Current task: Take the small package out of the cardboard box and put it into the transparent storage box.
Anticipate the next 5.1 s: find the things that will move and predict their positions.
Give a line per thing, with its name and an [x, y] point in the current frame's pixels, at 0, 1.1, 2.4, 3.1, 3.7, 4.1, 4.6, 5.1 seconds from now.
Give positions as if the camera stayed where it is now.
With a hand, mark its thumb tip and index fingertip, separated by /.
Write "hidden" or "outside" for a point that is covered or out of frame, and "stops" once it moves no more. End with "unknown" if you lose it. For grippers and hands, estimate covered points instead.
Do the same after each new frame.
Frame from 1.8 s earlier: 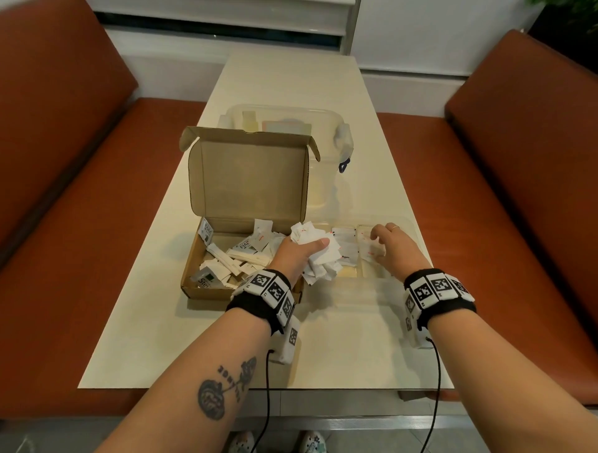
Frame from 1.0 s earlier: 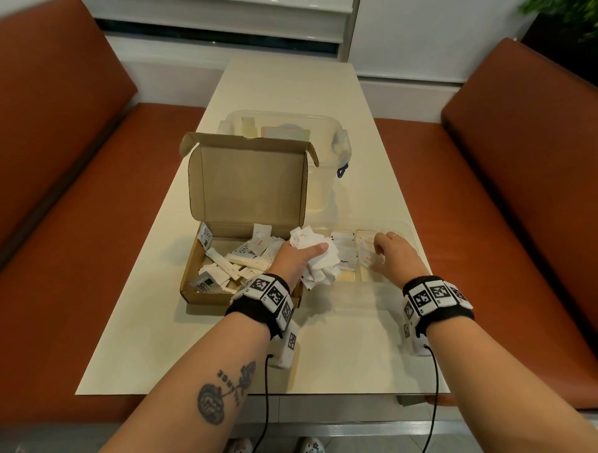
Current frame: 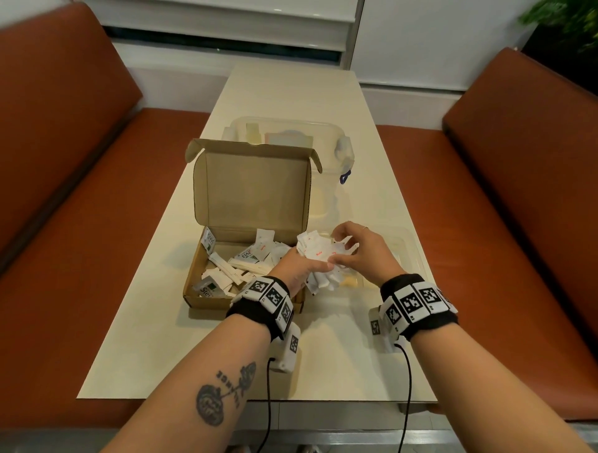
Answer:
small white packet: [342, 247] [354, 234] [371, 260] stops
left hand: [332, 271]/[332, 250] [337, 263]/[331, 246] [330, 250]/[326, 241] [331, 251]/[328, 242] stops
right hand: [329, 259]/[332, 240] [354, 239]/[355, 221] [374, 262]/[376, 261] [379, 263]/[371, 264] [377, 264]/[374, 255] [379, 262]/[375, 257] [380, 262]/[375, 257] [379, 262]/[367, 254]

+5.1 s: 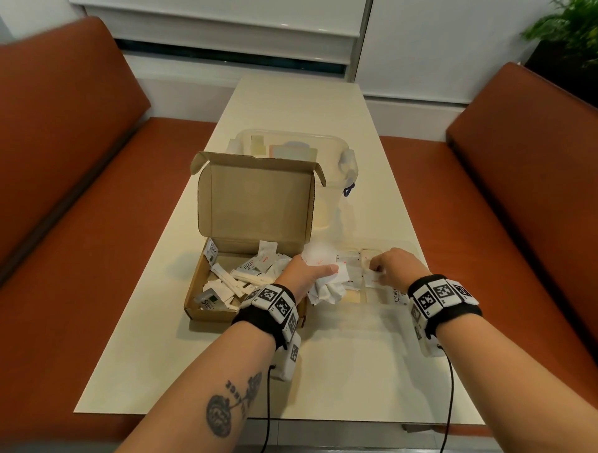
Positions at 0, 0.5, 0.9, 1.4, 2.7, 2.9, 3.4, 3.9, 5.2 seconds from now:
left hand: [335, 268]/[330, 256] [336, 268]/[329, 256] [336, 267]/[329, 256] [336, 268]/[330, 255] [336, 269]/[329, 257] [335, 269]/[329, 258] [336, 268]/[329, 257] [335, 269]/[328, 257] [339, 280]/[336, 258]
right hand: [382, 276]/[370, 267] [378, 276]/[367, 265] [375, 277]/[369, 265] [377, 259]/[372, 259] [371, 271]/[371, 269] [370, 270]/[371, 271] [369, 271]/[369, 270] [369, 270]/[367, 267] [325, 269]/[321, 253]

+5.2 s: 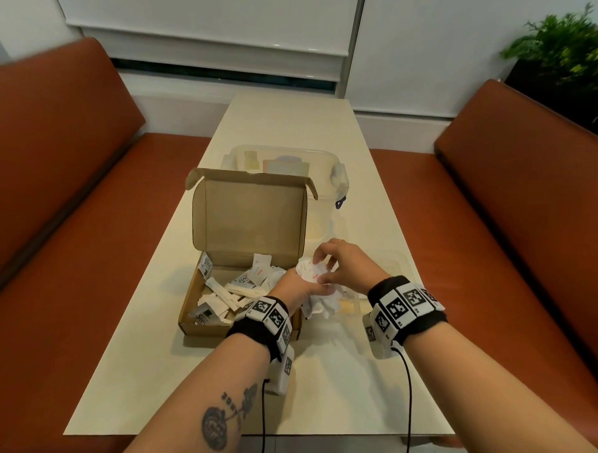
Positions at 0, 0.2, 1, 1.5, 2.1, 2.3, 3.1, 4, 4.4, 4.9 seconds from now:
small white packet: [318, 271] [316, 272] [366, 285] [364, 285] [367, 283] [367, 281] hidden hidden hidden hidden
small white packet: hidden hidden hidden hidden hidden hidden [338, 269] [338, 267] [374, 262] [365, 284]
left hand: [333, 291]/[329, 269] [332, 290]/[329, 272] [332, 288]/[325, 274] [332, 290]/[326, 273] [332, 290]/[327, 274] [332, 290]/[327, 274] [325, 269]/[325, 269] [319, 268]/[319, 263] [316, 271]/[315, 267] [319, 272]/[317, 268]
right hand: [318, 280]/[315, 265] [318, 278]/[324, 270] [372, 285]/[368, 284] [368, 281]/[367, 283] [367, 283]/[364, 271] [365, 281]/[361, 268] [336, 276]/[336, 267] [345, 262]/[346, 259] [375, 261]/[375, 262] [372, 276]/[369, 275]

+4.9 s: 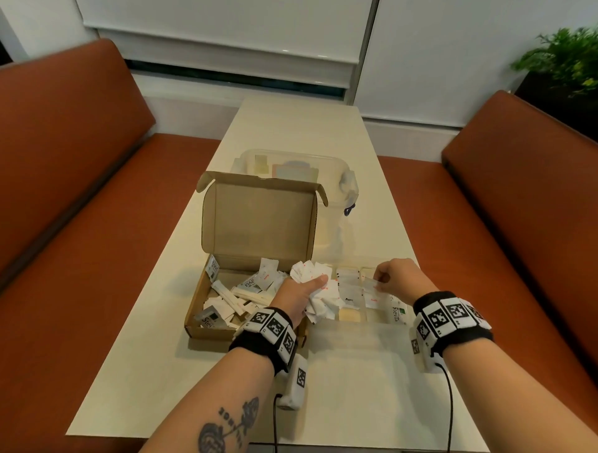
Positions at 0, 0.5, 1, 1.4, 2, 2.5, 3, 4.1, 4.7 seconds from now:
small white packet: hidden hidden hidden hidden [339, 275] [344, 280] [350, 279] [372, 292] hidden
left hand: [326, 279]/[324, 275] [325, 279]/[323, 277] [326, 280]/[324, 277] [322, 273]/[323, 275] [330, 282]/[332, 278] [328, 276]/[330, 272] [329, 281]/[331, 284] [329, 287]/[336, 291] [330, 287]/[335, 290]
right hand: [380, 285]/[376, 283] [378, 298]/[373, 296] [371, 287]/[372, 285] [324, 292]/[331, 279] [336, 270]/[340, 259] [346, 270]/[335, 271] [354, 276]/[356, 277] [386, 295]/[381, 294] [345, 273]/[343, 275]

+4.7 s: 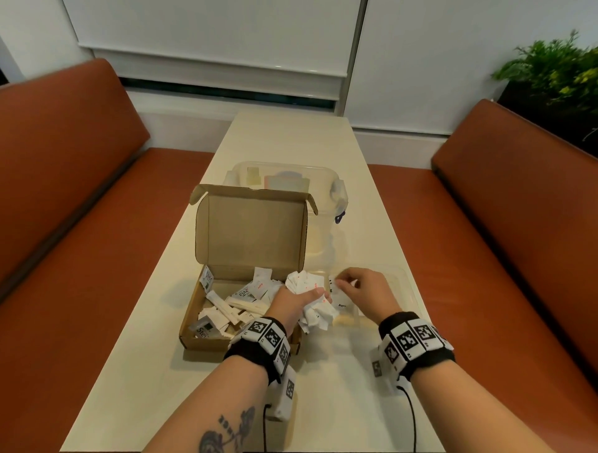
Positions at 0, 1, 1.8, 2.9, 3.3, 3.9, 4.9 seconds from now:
small white packet: hidden [333, 293] [366, 306] [364, 299] hidden hidden hidden
small white packet: hidden hidden hidden hidden hidden [323, 282] [375, 293]
left hand: [322, 293]/[327, 297] [322, 294]/[320, 289] [320, 294]/[325, 295] [321, 295]/[324, 295] [326, 294]/[324, 281] [321, 292]/[315, 286] [327, 297]/[326, 297]
right hand: [337, 280]/[335, 281] [327, 280]/[331, 273] [375, 307]/[378, 304] [368, 301]/[368, 300] [316, 283]/[312, 276] [329, 284]/[331, 284] [376, 296]/[377, 288]

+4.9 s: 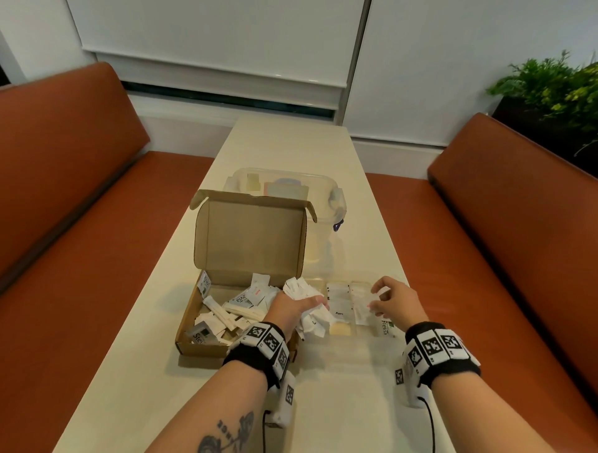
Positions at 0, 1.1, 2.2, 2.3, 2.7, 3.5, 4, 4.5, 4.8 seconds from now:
bunch of white packets: [308, 305] [308, 305] [313, 306] [312, 305] [311, 304] [308, 302] [298, 299] [283, 295] [283, 295]
slim white packet: hidden hidden hidden hidden [335, 306] [332, 301] [347, 301] [319, 298] [320, 301]
left hand: [324, 304]/[324, 304] [323, 303]/[320, 302] [326, 296]/[324, 296] [325, 296]/[324, 296] [317, 286]/[325, 291] [312, 286]/[313, 286] [293, 282]/[292, 281] [280, 278]/[279, 278] [280, 276]/[279, 276]
right hand: [373, 304]/[373, 296] [367, 320]/[371, 315] [326, 305]/[329, 304] [321, 315]/[327, 308] [331, 313]/[330, 308] [328, 308]/[332, 304] [353, 302]/[359, 303] [331, 301]/[325, 299] [326, 304]/[322, 300]

